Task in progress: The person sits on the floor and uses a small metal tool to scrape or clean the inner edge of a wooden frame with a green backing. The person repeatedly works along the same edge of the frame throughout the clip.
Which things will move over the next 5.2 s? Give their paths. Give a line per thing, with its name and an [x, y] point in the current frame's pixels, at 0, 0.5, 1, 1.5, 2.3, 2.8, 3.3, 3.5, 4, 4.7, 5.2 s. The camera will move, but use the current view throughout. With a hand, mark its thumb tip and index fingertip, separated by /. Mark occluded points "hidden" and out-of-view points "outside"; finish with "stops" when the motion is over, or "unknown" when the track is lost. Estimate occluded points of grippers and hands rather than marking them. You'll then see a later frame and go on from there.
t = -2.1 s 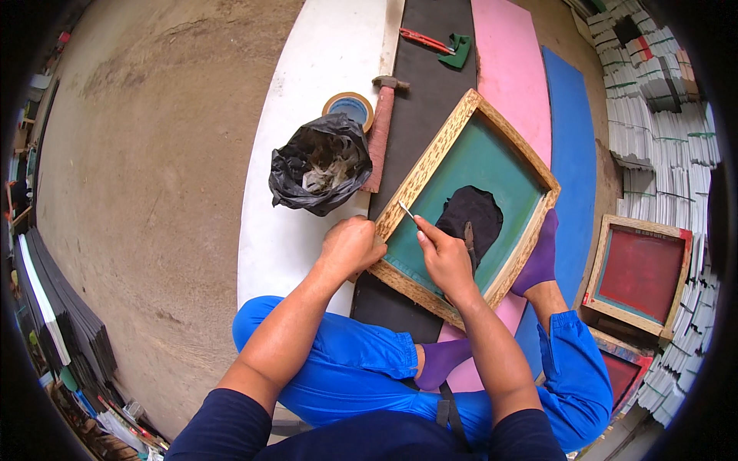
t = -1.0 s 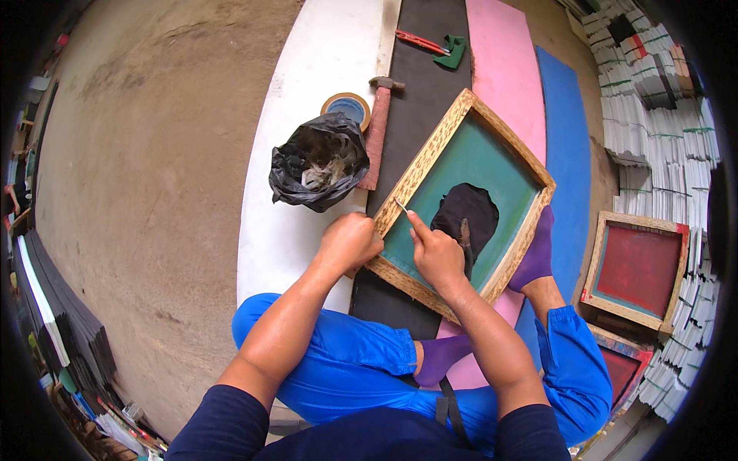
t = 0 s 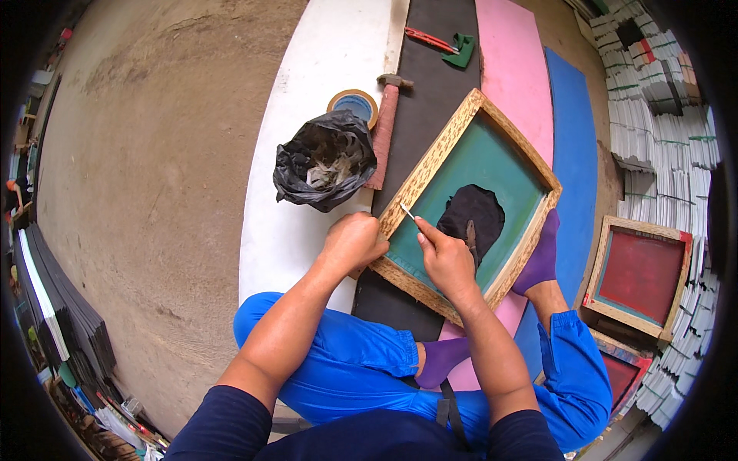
right hand: [421, 236]/[419, 220] [422, 236]/[420, 221] [423, 237]/[420, 221] [419, 240]/[417, 225] [418, 236]/[415, 219] [425, 229]/[417, 217] [419, 245]/[417, 228] [419, 245]/[416, 230] [419, 244]/[416, 223] [421, 242]/[417, 226] [416, 251]/[414, 234]

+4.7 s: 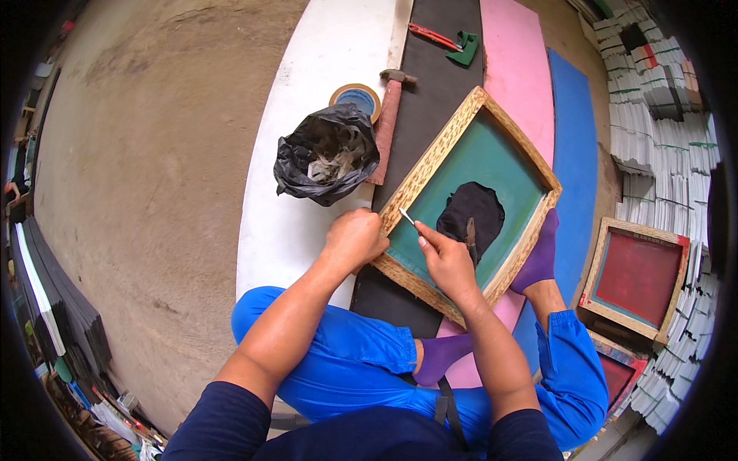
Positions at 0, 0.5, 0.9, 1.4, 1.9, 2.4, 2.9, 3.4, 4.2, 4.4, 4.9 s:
right hand: [423, 239]/[420, 222] [418, 247]/[416, 230] [417, 243]/[416, 223] [418, 241]/[413, 224] [421, 243]/[417, 224] [419, 253]/[417, 235] [419, 246]/[413, 234] [422, 249]/[420, 231] [417, 250]/[417, 228] [414, 247]/[414, 227] [428, 240]/[426, 222]

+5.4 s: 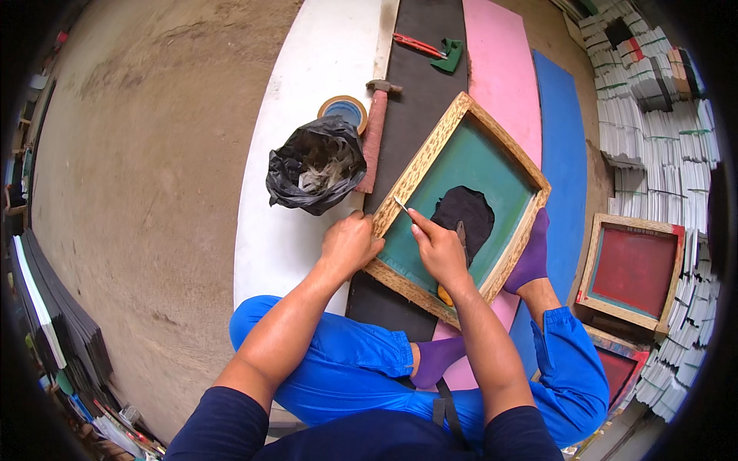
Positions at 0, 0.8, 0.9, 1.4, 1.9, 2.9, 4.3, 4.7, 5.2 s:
small red-handled screwdriver: [408, 212] [405, 213] [405, 210] [409, 214] [407, 215] [412, 219] [410, 224] [408, 227] [408, 232]
right hand: [416, 227]/[414, 211] [409, 227]/[410, 211] [409, 227]/[409, 214] [416, 231]/[413, 215] [412, 233]/[408, 214] [418, 225]/[409, 214] [415, 237]/[411, 221] [413, 247]/[411, 229] [409, 245]/[406, 226]

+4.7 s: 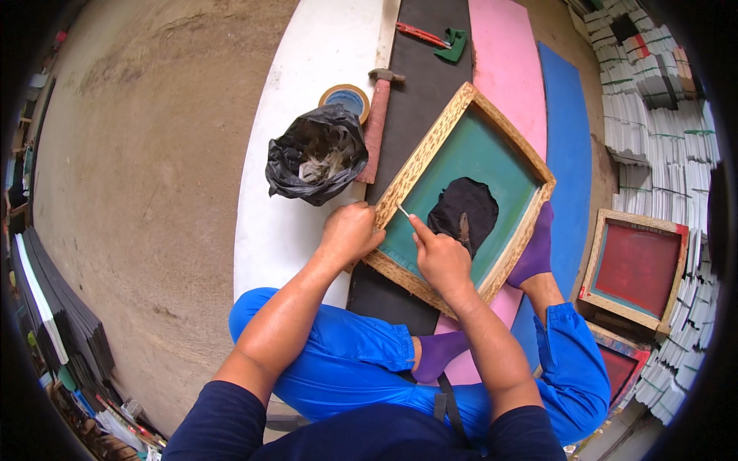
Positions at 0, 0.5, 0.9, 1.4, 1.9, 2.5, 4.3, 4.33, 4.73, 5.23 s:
small red-handled screwdriver: [411, 218] [410, 223] [411, 226] [413, 216] [413, 214] [412, 215] [409, 226] [409, 225] [413, 228] [410, 200]
right hand: [415, 238]/[414, 220] [412, 236]/[409, 217] [416, 230]/[408, 216] [418, 232]/[415, 215] [417, 232]/[413, 213] [417, 229]/[414, 210] [413, 232]/[411, 217] [413, 232]/[409, 219] [422, 237]/[415, 225] [417, 216]/[413, 200]

